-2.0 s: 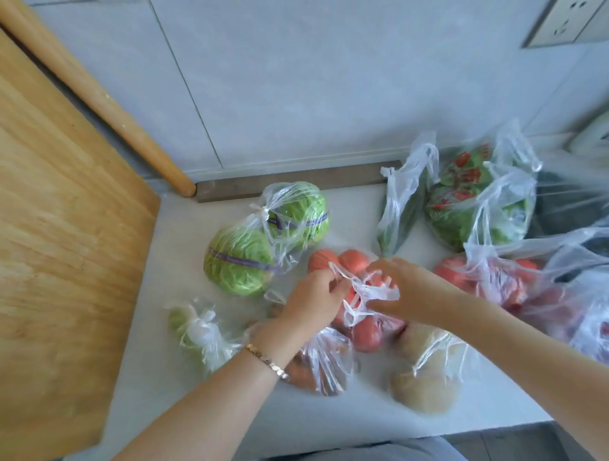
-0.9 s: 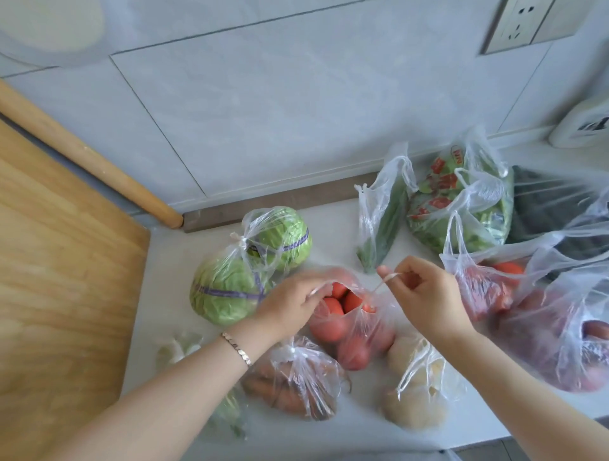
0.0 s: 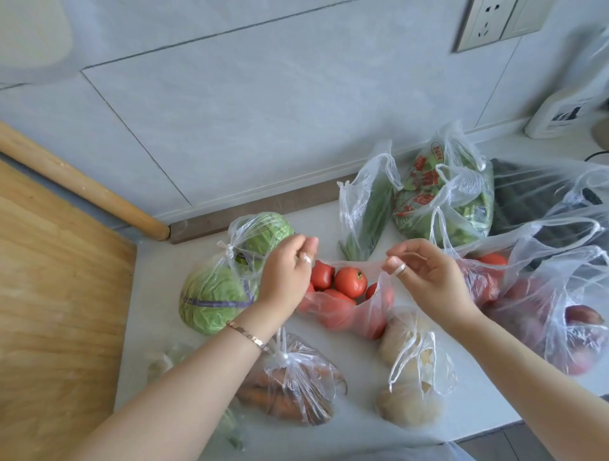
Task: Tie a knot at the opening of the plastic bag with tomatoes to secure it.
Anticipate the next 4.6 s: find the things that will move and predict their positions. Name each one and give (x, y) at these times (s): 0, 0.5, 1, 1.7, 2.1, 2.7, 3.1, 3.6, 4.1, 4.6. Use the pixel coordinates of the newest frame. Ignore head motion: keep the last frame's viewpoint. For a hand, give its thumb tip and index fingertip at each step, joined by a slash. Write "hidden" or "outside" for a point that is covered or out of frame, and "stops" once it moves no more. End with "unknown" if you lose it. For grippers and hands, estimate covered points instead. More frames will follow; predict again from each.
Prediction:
clear plastic bag of tomatoes: (344, 298) (336, 320) (341, 324) (344, 324) (343, 326) (344, 322) (336, 316) stops
left hand: (313, 243)/(312, 259) (307, 286)/(306, 307) (305, 302)/(308, 302) (337, 288)/(335, 298) (348, 299)/(350, 301) (336, 296)/(345, 299) (318, 296)/(314, 311) (292, 290)/(300, 288) (292, 322)/(281, 331) (316, 280)/(321, 271)
right hand: (385, 262)/(391, 258) (373, 258)/(386, 270) (351, 281)/(345, 280) (339, 299)/(339, 303) (347, 291)/(350, 291) (345, 296)/(345, 301) (369, 276)/(364, 291) (371, 293)/(393, 297) (376, 301)/(400, 307) (343, 283)/(336, 273)

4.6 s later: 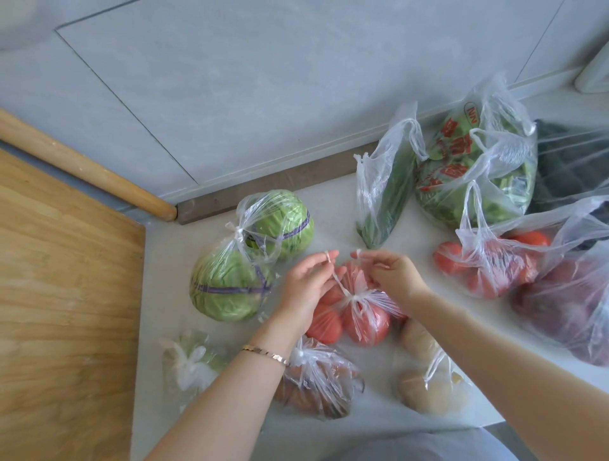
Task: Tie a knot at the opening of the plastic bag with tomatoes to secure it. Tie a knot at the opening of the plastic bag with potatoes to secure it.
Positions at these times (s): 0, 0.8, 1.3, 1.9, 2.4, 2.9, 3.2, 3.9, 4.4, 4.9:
left hand: (333, 265)/(338, 255) (325, 279)/(323, 273) (363, 287)/(359, 286) (359, 289)/(354, 292) (352, 289)/(353, 289) (352, 287)/(352, 291) (351, 289)/(353, 289) (350, 293)/(351, 300) (343, 283)/(345, 278) (440, 350)/(430, 351)
right hand: (363, 267)/(354, 256) (356, 275)/(353, 281) (364, 276)/(360, 285) (346, 292)/(362, 269) (353, 294)/(347, 290) (357, 295)/(351, 289) (366, 302)/(349, 296) (365, 310)/(369, 310) (385, 287)/(381, 278) (453, 334)/(470, 351)

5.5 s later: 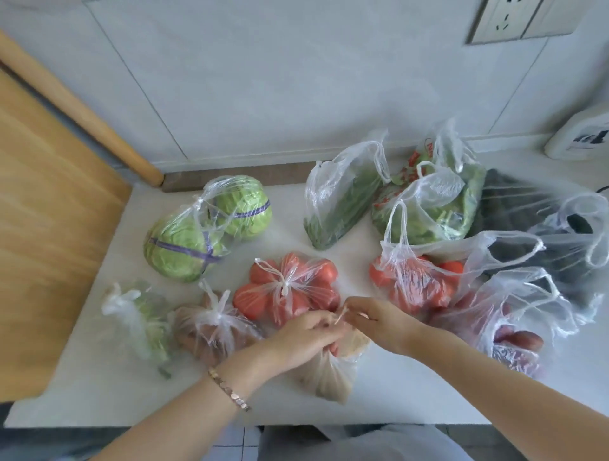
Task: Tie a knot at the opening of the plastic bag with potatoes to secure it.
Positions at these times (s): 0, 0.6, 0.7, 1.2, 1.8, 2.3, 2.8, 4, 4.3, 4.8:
clear plastic bag of potatoes: (333, 361) (345, 355) (345, 356) (333, 351) (327, 354) (335, 356) (349, 353) (342, 352) (344, 348) (341, 346)
left hand: (349, 322)/(343, 342) (311, 291)/(316, 305) (316, 304)/(323, 315) (307, 307)/(298, 310) (329, 303)/(330, 293) (327, 325)/(325, 324) (348, 325)/(332, 329) (345, 319)/(331, 324) (303, 331)/(287, 335) (311, 306)/(310, 319)
right hand: (342, 314)/(350, 327) (373, 332)/(372, 349) (375, 324)/(375, 345) (331, 303)/(333, 301) (319, 319)/(321, 334) (331, 311)/(327, 329) (360, 307)/(365, 305) (345, 322)/(349, 329) (384, 340)/(397, 358) (361, 323)/(357, 315)

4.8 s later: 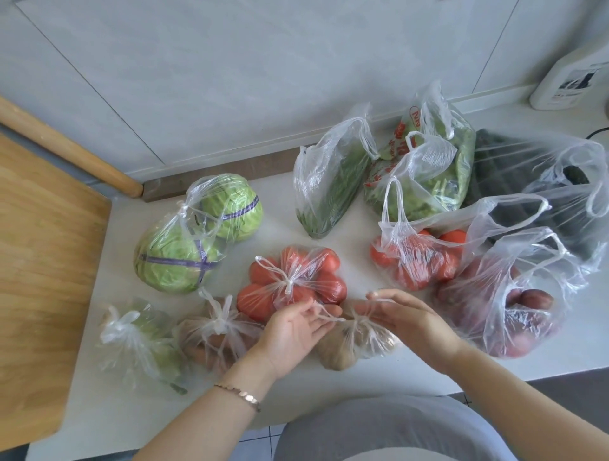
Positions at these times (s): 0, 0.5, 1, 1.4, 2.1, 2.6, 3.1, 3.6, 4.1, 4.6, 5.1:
left hand: (318, 300)/(319, 314) (331, 303)/(340, 298) (334, 308)/(342, 292) (370, 322)/(365, 325) (367, 319)/(363, 326) (345, 322)/(345, 324) (361, 306)/(354, 302) (348, 322)/(349, 325) (362, 320)/(362, 320) (360, 318)/(362, 322) (358, 321)/(360, 322)
right hand: (371, 312)/(366, 303) (362, 308)/(348, 300) (354, 316)/(342, 313) (373, 307)/(368, 288) (366, 314)/(361, 320) (361, 320)/(353, 328) (352, 318)/(356, 330) (357, 312)/(356, 319) (362, 310)/(362, 320) (360, 322)/(356, 306) (358, 324)/(352, 322)

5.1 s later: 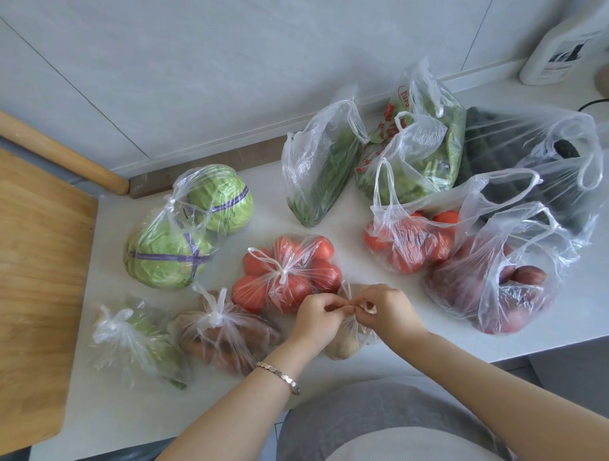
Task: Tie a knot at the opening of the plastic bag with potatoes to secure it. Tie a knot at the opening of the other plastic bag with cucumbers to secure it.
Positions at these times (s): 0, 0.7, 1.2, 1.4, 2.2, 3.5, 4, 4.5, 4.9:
thin plastic bag of green cucumbers: (322, 162) (322, 162) (322, 162) (322, 162) (320, 161) (339, 281) (345, 282) (340, 281) (338, 281)
left hand: (353, 307)/(356, 307) (353, 304)/(354, 303) (347, 306)/(352, 309) (340, 305)/(346, 312) (308, 157)/(292, 162) (306, 210)/(313, 210) (341, 223)/(350, 230) (345, 222)/(348, 234) (340, 221)/(344, 226)
right hand: (354, 309)/(348, 307) (361, 315)/(347, 312) (362, 321)/(362, 325) (366, 328)/(366, 330) (353, 119)/(350, 104) (337, 220)/(331, 218) (332, 215)/(319, 226) (356, 220)/(354, 238) (352, 245)/(359, 262)

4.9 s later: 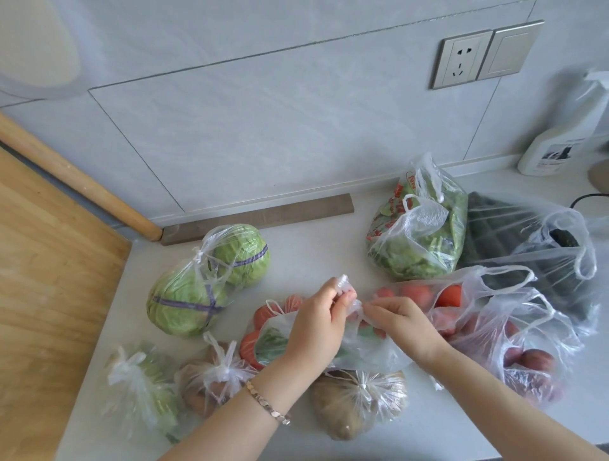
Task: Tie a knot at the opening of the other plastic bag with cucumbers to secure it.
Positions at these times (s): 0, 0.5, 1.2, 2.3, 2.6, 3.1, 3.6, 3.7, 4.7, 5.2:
thin plastic bag of green cucumbers: (344, 346) (344, 347) (345, 349) (349, 355) (349, 363) (349, 365) (348, 364) (349, 365) (359, 365) (347, 365)
left hand: (349, 289)/(353, 294) (346, 291)/(354, 301) (294, 305)/(305, 307) (341, 289)/(343, 303) (333, 274)/(344, 290) (364, 319)/(360, 317) (359, 330)/(356, 335) (358, 327)/(358, 333) (354, 334)/(351, 333) (363, 333)/(365, 338)
right hand: (359, 312)/(365, 330) (367, 315)/(352, 301) (403, 314)/(391, 334) (353, 309)/(357, 330) (345, 336)/(363, 350) (346, 335)/(335, 340) (351, 319)/(358, 335) (352, 318)/(366, 313) (361, 339)/(354, 338) (355, 331)/(351, 335)

